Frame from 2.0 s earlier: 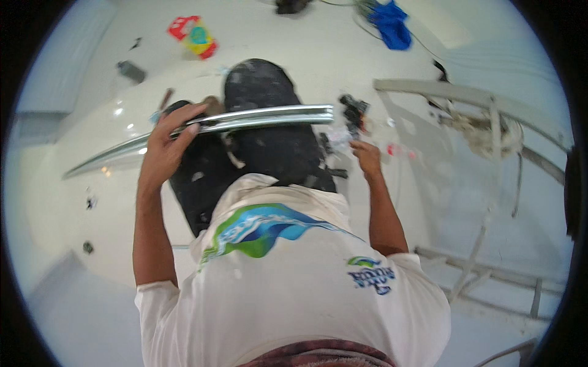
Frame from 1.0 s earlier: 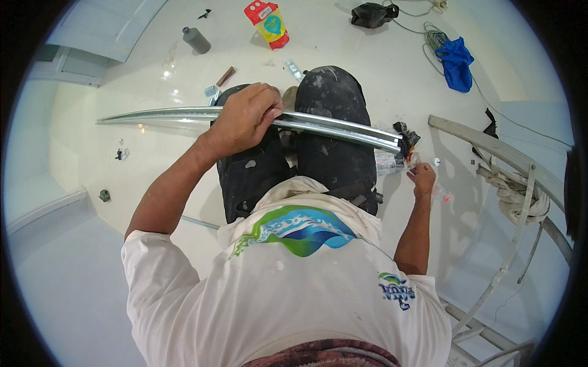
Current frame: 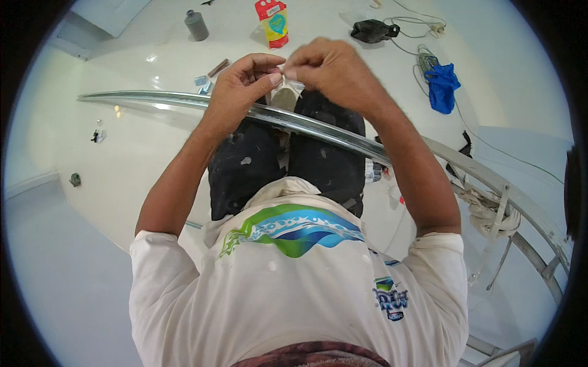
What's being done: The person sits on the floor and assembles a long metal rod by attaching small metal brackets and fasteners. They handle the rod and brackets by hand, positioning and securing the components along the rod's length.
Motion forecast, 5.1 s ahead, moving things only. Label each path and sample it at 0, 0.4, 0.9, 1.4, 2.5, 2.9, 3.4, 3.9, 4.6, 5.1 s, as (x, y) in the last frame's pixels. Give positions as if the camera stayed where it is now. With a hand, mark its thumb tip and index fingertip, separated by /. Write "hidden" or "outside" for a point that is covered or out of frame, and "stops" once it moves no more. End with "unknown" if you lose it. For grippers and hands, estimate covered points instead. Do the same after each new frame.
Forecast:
long silver metal rail: (234, 106) (234, 106) (234, 106) (234, 106) (239, 111) (245, 112) (244, 110) (236, 114) (252, 112) (254, 110)
small clear plastic pouch: (287, 87) (301, 41) (319, 45) hidden hidden hidden hidden hidden hidden hidden
left hand: (277, 73)/(280, 58) (298, 39)/(309, 40) (311, 35)/(339, 48) (338, 36)/(356, 39) (291, 121)/(299, 117) (271, 113)/(287, 107) (274, 116)/(287, 114) (284, 101)/(292, 98) (338, 137)/(360, 140) (347, 129)/(358, 133)
right hand: (285, 76)/(285, 70) (319, 29)/(313, 17) (337, 46)/(341, 36) (377, 45)/(380, 38) (368, 170)/(369, 167) (354, 170)/(355, 173) (352, 179)/(354, 178) (361, 171)/(361, 171) (376, 175)/(377, 180) (371, 179)/(371, 181)

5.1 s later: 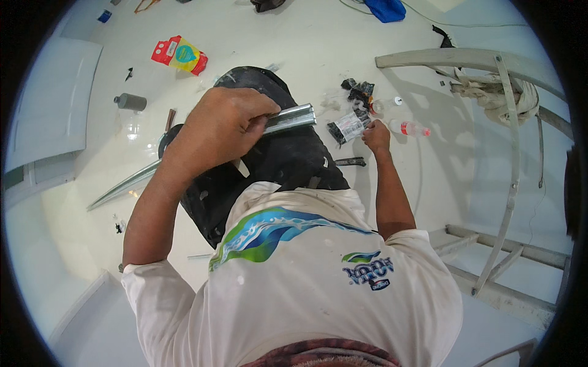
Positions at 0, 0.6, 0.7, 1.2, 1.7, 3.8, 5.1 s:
long silver metal rail: (200, 144) (193, 156) (183, 162) (169, 168) (167, 164) (169, 164) (177, 159)
labelled plastic bag of black screws: (348, 127) hidden hidden hidden hidden hidden (322, 132)
left hand: (259, 116)/(274, 112) (223, 162)/(216, 136) (231, 163)/(217, 138) (224, 168)/(198, 142) (225, 152)/(204, 140) (220, 144)/(214, 142) (225, 137)/(223, 132)
right hand: (364, 128)/(366, 129) (310, 118)/(303, 97) (280, 141)/(266, 120) (265, 140)/(240, 135) (244, 131)/(229, 133) (264, 122)/(243, 122) (294, 118)/(286, 116)

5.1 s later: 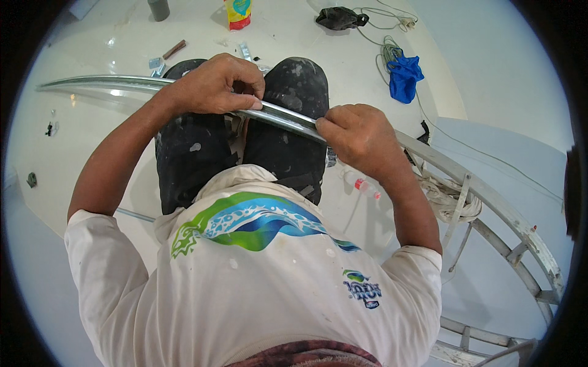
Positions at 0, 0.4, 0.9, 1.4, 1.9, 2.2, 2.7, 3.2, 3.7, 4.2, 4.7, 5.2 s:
long silver metal rail: (193, 91) (192, 91) (202, 93) (237, 99) (246, 103) (242, 106) (221, 107) (179, 101) (157, 100) stops
labelled plastic bag of black screws: (331, 157) (331, 157) (331, 157) (314, 157) (331, 160) stops
left hand: (254, 106)/(253, 99) (253, 104)/(255, 101) (255, 109)/(257, 105) (323, 132)/(327, 127) (321, 126)/(314, 121) (318, 125)/(313, 124) (237, 130)/(255, 104) (187, 120)/(178, 109) (216, 124)/(225, 120) (209, 113)/(209, 121) (202, 113)/(203, 117) (153, 92)/(158, 95)
right hand: (328, 135)/(328, 130) (324, 128)/(328, 130) (374, 98)/(369, 93) (329, 150)/(326, 153) (339, 142)/(335, 126) (314, 152)/(322, 126) (331, 146)/(325, 130) (333, 134)/(334, 110) (282, 136)/(280, 109) (280, 136)/(281, 112) (276, 137)/(278, 111) (275, 139)/(277, 114)

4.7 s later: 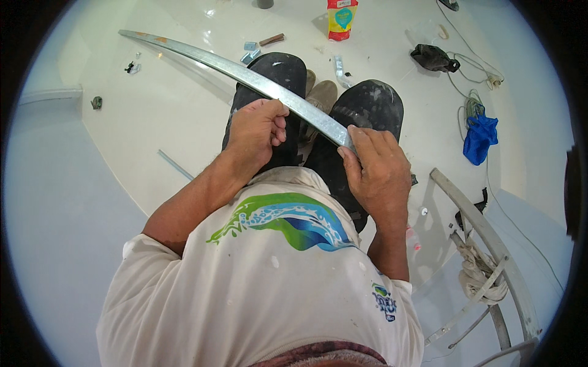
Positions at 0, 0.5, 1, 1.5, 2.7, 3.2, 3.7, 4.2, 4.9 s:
long silver metal rail: (250, 79) (247, 78) (234, 79) (198, 80) (210, 79) (276, 82) (293, 90) (277, 92) (246, 58)
left hand: (284, 106)/(283, 111) (244, 71)/(248, 75) (267, 100)/(278, 81) (292, 108)/(289, 82) (280, 95)/(284, 83) (289, 87)/(289, 78) (282, 82)/(284, 74) (264, 92)/(279, 76) (287, 89)/(302, 75)
right hand: (345, 153)/(354, 130) (342, 155)/(352, 131) (298, 116)/(297, 114) (309, 104)/(313, 103) (346, 120)/(344, 123) (443, 175)/(442, 175) (513, 278)/(513, 271) (406, 197)/(409, 194) (376, 198)/(381, 199)

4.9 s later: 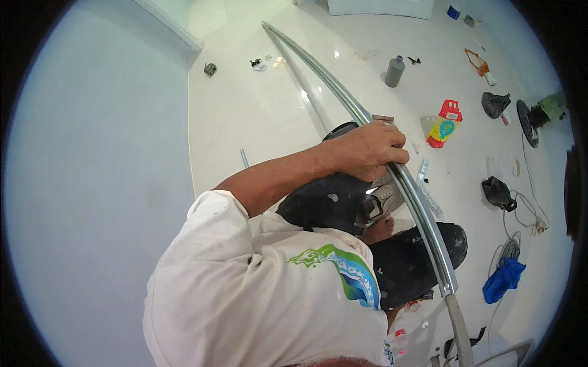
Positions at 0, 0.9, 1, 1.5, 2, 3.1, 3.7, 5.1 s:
long silver metal rail: (377, 133) (388, 143) (382, 141) (351, 109) stops
left hand: (382, 168)/(399, 164) (401, 171)/(405, 168) (398, 175)/(399, 173) (447, 204)/(446, 201) (494, 232)/(492, 229) (449, 206)/(458, 197) (277, 208)/(270, 215) (298, 236)/(287, 227)
right hand: (392, 294)/(394, 297) (399, 294)/(402, 296) (397, 296)/(400, 297) (501, 272)/(507, 269) (523, 226)/(530, 218) (430, 284)/(436, 281) (444, 284)/(449, 283) (494, 196)/(496, 202)

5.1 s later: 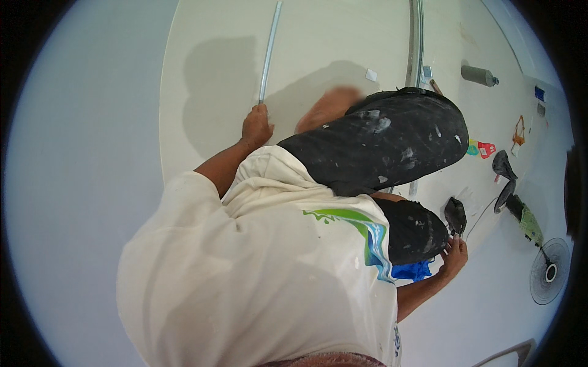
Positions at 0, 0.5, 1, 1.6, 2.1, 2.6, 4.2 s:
long silver metal rail: (415, 64) (415, 64) (415, 64) (415, 64) (415, 64) (430, 67) (474, 173)
small clear bag of silver bolts: hidden (288, 84) (445, 103) (467, 155) (454, 144) (442, 136) (442, 136)
small metal bracket with holes: (428, 84) (428, 84) (428, 84) (428, 84) (428, 84) (434, 93) (462, 231)
left hand: (273, 128)/(264, 113) (290, 93)/(289, 81) (438, 107)/(444, 88) (339, 45)/(336, 38) (384, 58)/(369, 49) (410, 61)/(404, 62) (453, 37)/(444, 42)
right hand: (457, 235)/(454, 235) (476, 219)/(474, 216) (450, 131)/(457, 113) (468, 156)/(471, 150) (417, 111)/(424, 111) (424, 95)/(425, 93) (435, 222)/(446, 218)

